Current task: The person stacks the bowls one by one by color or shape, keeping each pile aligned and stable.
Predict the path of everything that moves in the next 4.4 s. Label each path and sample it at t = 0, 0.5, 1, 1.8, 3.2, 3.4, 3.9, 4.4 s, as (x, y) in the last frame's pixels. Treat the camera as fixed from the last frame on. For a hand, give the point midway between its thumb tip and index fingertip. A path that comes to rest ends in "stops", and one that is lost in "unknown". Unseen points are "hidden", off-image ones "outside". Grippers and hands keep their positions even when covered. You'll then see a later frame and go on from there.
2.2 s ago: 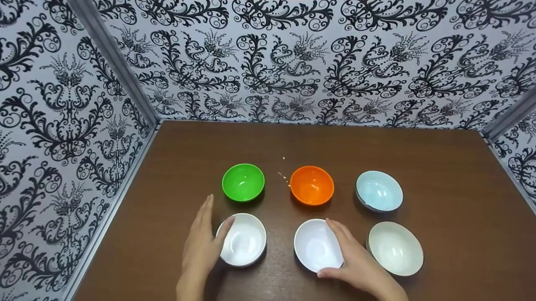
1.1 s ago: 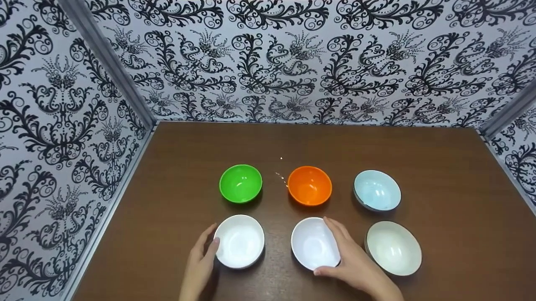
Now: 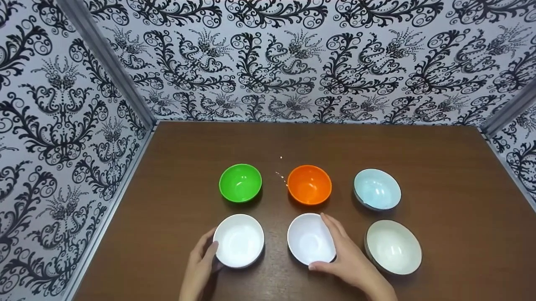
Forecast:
white round bowl: (239, 241) (239, 241) (239, 241) (245, 239) (281, 232) (288, 232) (300, 231) (304, 233)
pale lavender-white bowl: (312, 239) (309, 238) (309, 238) hidden (315, 238) (320, 241) (325, 249) (327, 254)
left hand: (218, 236) (218, 237) (217, 238) (225, 239) (259, 230) (266, 229) (278, 228) (282, 229)

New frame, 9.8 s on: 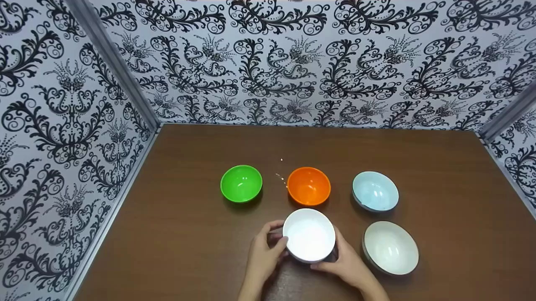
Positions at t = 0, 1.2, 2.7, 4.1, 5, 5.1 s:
left hand: (288, 233) (283, 232) (256, 221) (230, 223) (227, 225) (226, 225)

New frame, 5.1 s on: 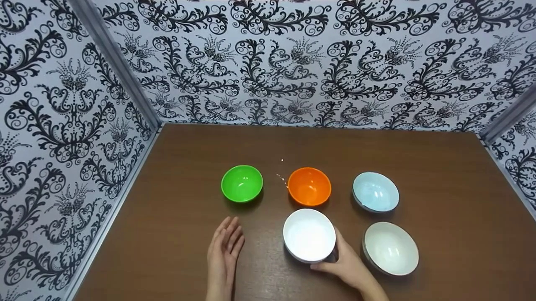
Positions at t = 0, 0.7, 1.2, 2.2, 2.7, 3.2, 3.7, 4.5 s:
left hand: (227, 225) (226, 222) (226, 222) (215, 215) (213, 212) (216, 210) (217, 208) (225, 202)

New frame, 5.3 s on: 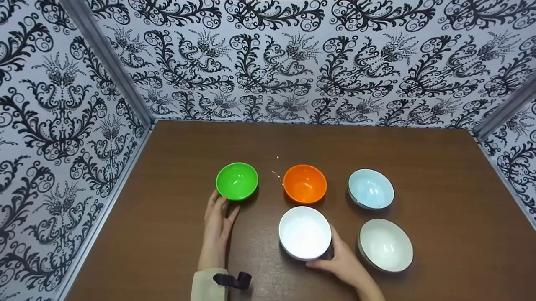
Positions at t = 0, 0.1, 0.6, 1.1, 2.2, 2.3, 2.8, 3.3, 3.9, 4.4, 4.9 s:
green bowl: (237, 181) (237, 181) (237, 181) (237, 181) (238, 182) (239, 183) (241, 184) (242, 184) (244, 183) (247, 184) (253, 186)
left hand: (222, 194) (222, 193) (224, 189) (224, 190) (224, 192) (225, 192) (226, 193) (227, 194) (228, 192) (231, 192) (235, 194)

